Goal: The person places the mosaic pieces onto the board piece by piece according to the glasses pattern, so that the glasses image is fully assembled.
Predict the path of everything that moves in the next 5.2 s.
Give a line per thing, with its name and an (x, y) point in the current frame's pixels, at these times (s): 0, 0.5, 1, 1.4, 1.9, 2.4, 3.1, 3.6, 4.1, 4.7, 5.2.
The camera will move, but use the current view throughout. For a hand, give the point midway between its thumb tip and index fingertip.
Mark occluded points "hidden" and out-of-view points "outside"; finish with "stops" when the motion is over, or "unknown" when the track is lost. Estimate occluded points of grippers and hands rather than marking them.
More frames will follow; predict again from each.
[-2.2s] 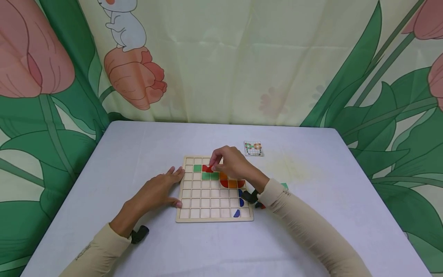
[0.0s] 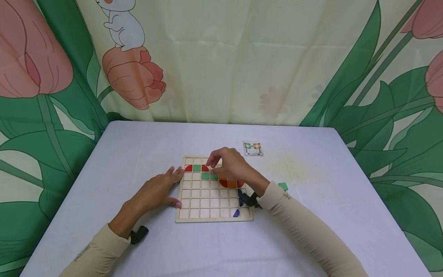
green square piece: (258, 196) (258, 196) (258, 196) (258, 196) (256, 194) (239, 183) (216, 177) (200, 176) (191, 174) (188, 176) (187, 176)
right hand: (211, 171) (238, 174) (258, 185) (259, 197) (259, 193) (243, 182) (220, 176) (204, 176) (193, 173) stops

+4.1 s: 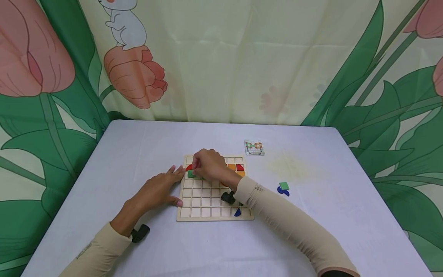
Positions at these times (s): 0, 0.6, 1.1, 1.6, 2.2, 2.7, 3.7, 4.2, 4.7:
red quarter-circle piece: (270, 199) (270, 199) (270, 199) (270, 199) (270, 199) (270, 199) (270, 198) (252, 190) (228, 187)
right hand: (194, 173) (191, 174) (194, 174) (204, 176) (231, 178) (256, 185) (271, 201) (256, 192) (231, 188)

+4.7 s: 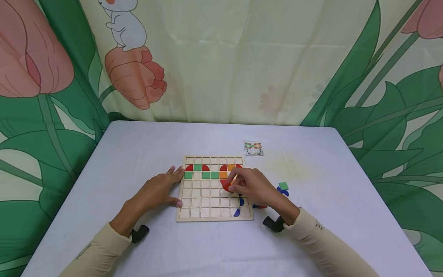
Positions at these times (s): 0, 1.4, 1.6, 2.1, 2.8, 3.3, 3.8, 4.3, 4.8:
red quarter-circle piece: (227, 187) (188, 183) stops
right hand: (230, 188) (191, 182) (191, 183) (195, 181) (222, 180) (252, 178) (274, 177) (288, 184) (285, 185)

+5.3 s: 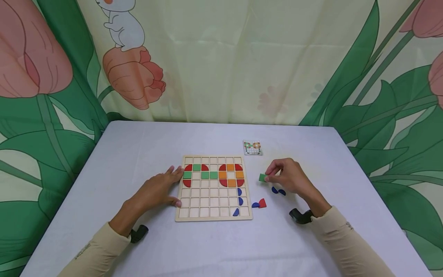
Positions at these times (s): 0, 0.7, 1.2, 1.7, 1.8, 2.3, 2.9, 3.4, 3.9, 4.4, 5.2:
green square piece: (263, 178) (236, 176) (219, 178) (204, 181) (202, 182) (195, 183) stops
right hand: (268, 178) (241, 176) (223, 178) (210, 181) (207, 181) (199, 182) (202, 181) (225, 180) (253, 184) (262, 200) (266, 205)

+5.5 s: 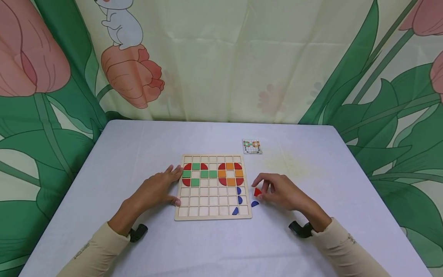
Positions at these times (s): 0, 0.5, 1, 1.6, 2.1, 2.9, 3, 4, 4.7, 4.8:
red quarter-circle piece: (258, 192) (235, 190) (213, 184) (202, 182) stops
blue semicircle piece: (255, 204) (255, 204) (255, 204) (255, 204) (255, 204) (255, 204) (255, 204) (253, 203) (251, 195) (251, 194)
right hand: (259, 195) (238, 190) (217, 184) (208, 181) (206, 182) (223, 178) (229, 177) (255, 202) (253, 200) (252, 198)

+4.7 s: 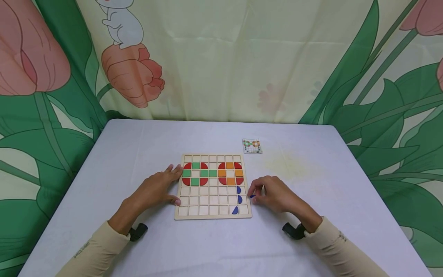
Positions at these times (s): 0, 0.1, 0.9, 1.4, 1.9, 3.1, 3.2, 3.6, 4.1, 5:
blue semicircle piece: (252, 196) (251, 195) (234, 193) (225, 191) (212, 189) (187, 191) stops
right hand: (253, 200) (253, 199) (238, 195) (226, 193) (213, 193) (187, 191) (187, 192) (193, 189) (211, 189) (263, 185)

